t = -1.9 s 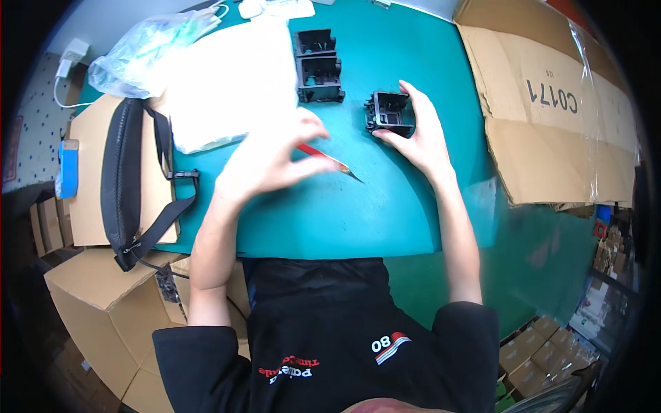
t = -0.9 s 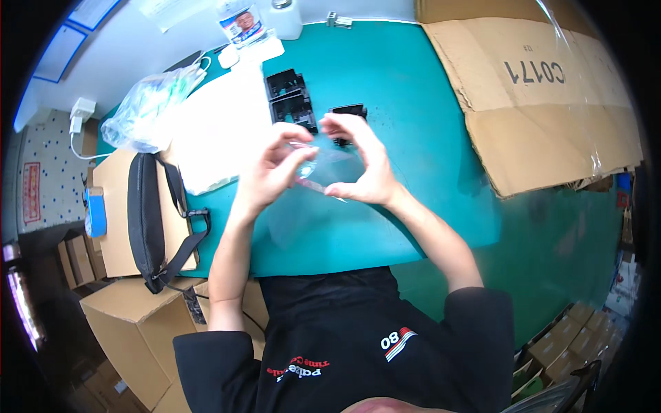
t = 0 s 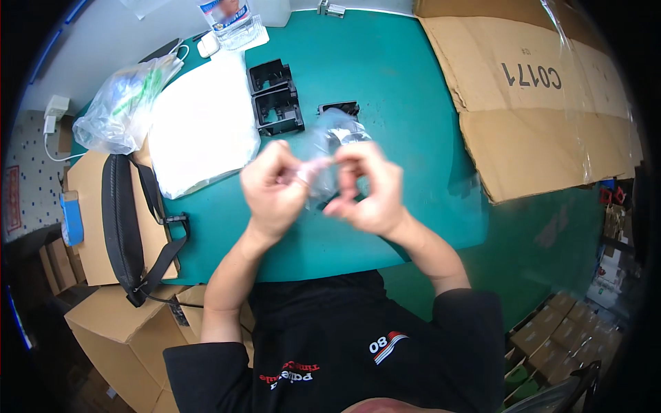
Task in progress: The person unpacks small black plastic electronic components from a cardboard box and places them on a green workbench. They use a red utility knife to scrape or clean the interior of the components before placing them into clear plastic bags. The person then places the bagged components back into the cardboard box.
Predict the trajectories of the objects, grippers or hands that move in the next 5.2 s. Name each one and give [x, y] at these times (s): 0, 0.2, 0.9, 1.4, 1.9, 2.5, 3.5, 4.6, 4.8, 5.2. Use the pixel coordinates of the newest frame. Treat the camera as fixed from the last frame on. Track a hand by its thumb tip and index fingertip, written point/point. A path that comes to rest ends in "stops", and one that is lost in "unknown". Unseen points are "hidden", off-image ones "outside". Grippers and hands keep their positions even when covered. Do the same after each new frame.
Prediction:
black plastic component: [340, 112] [340, 112] [340, 112] [340, 112] [339, 131] [346, 141] [321, 131] [381, 130] [394, 118] [401, 114]
clear plastic bag: [333, 153] [324, 161] [332, 158] [351, 148] [390, 106] [357, 109] [325, 130] [383, 123] [403, 114] [424, 105]
left hand: [312, 163]/[292, 176] [325, 170]/[304, 179] [314, 157]/[314, 141] [328, 156]/[328, 111] [331, 148]/[323, 110] [341, 160]/[329, 124] [339, 157]/[295, 135] [245, 133]/[243, 131] [219, 132]/[214, 135] [229, 129]/[223, 127]
right hand: [314, 205]/[343, 158] [303, 207]/[325, 187] [344, 150]/[354, 157] [378, 148]/[352, 127] [413, 100]/[399, 96] [375, 108]/[349, 104] [315, 180]/[336, 156] [417, 107]/[400, 101] [434, 102]/[425, 99] [459, 104]/[469, 77]

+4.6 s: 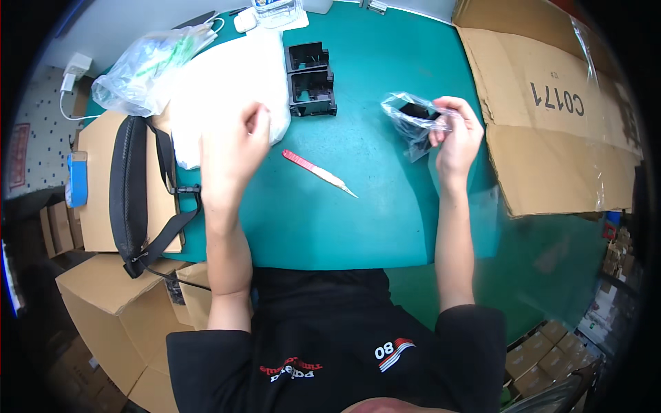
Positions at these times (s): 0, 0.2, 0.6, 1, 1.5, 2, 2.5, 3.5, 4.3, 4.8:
black plastic component: [416, 126] [428, 118] [441, 112] stops
clear plastic bag: [415, 122] [434, 116] [454, 111] stops
clear plastic bag: hidden hidden hidden [328, 174] [388, 144] [350, 138] [351, 172] [365, 142] [358, 148] [353, 133]
left hand: [276, 109]/[273, 108] [246, 107]/[240, 110] [257, 105]/[251, 103] [345, 142]/[336, 128] [366, 149]/[368, 125] [321, 120]/[311, 126] [355, 140]/[342, 159] [341, 153]/[342, 135] [338, 146]/[338, 115] [323, 146]/[317, 96]
right hand: [450, 111]/[434, 102] [466, 109]/[457, 104] [488, 115]/[500, 90] [363, 181]/[398, 90] [423, 114]/[411, 118] [400, 130]/[447, 111] [350, 160]/[357, 147] [379, 138]/[386, 136] [371, 142]/[378, 132] [380, 122]/[371, 96]

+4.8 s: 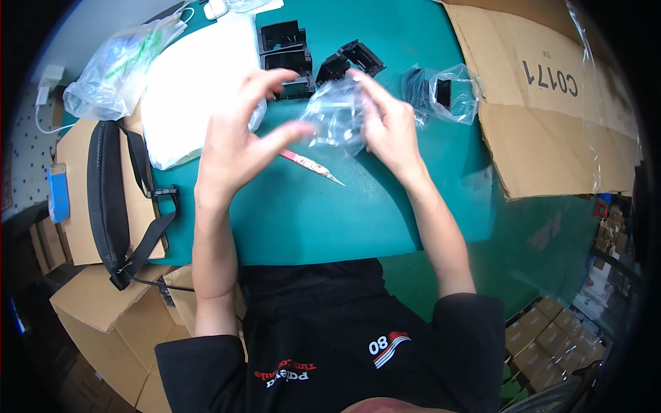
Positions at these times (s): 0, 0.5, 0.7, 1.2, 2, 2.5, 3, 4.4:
black plastic component: [288, 72] [296, 80] [306, 89] [350, 134] [307, 98] [348, 95] [357, 108] [410, 98]
black plastic component: [350, 63] [379, 45] stops
clear plastic bag: [337, 117] [359, 102] [370, 99] [357, 87] [319, 83] [351, 93] [359, 110] [405, 98]
left hand: [304, 132]/[294, 78] [286, 103]/[276, 75] [311, 130]/[274, 67] [337, 154]/[342, 112] [324, 116]/[282, 90] [340, 128]/[352, 122] [266, 85]/[276, 85] [305, 123]/[303, 111]
right hand: [366, 103]/[355, 76] [398, 103]/[385, 67] [390, 89]/[377, 82] [373, 96]/[361, 76] [313, 154]/[325, 144] [364, 91]/[382, 111] [404, 111]/[382, 89] [295, 169]/[314, 95]

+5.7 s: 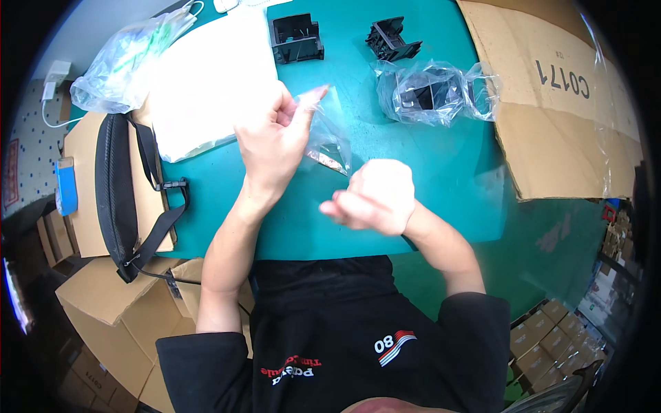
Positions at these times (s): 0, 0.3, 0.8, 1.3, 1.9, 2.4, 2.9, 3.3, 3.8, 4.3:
black plastic component: [296, 39] [296, 39] [296, 39] [296, 39] [296, 39] [299, 45] [376, 145] [336, 128] [327, 100] [322, 91]
clear plastic bag: [326, 134] [330, 138] [341, 130] [344, 118] [339, 131] [333, 124] [346, 87] [339, 90] [324, 72] [331, 65]
left hand: [312, 95]/[286, 120] [338, 109]/[301, 127] [329, 126]/[299, 128] [318, 110]/[317, 94] [316, 114]/[315, 61] [302, 60]/[284, 47] [337, 160]/[353, 114] [311, 153]/[321, 108] [328, 129]/[304, 90] [340, 117]/[299, 88]
right hand: [323, 203]/[338, 192] [314, 171]/[340, 151] [361, 123]/[371, 119] [365, 121]/[372, 121] [355, 118]/[344, 83] [353, 109]/[346, 99] [368, 101]/[358, 80] [369, 95]/[354, 82] [350, 124]/[355, 110] [348, 114]/[359, 116]

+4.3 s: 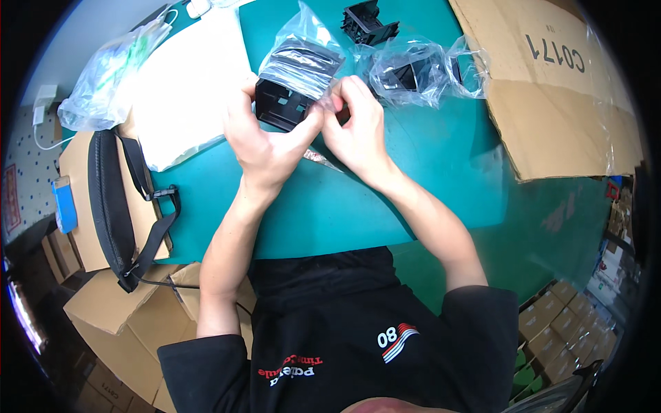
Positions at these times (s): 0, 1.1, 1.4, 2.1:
black plastic component: [295, 85] [301, 100] [298, 113] [321, 109]
clear plastic bag: [303, 57] [306, 98] [303, 113] [329, 101]
left hand: [317, 109]/[272, 85] [258, 93]/[261, 73] [252, 83]/[265, 70] [319, 135]/[318, 108]
right hand: [327, 105]/[339, 105] [352, 91]/[349, 74] [315, 158]/[331, 89] [335, 113]/[346, 79]

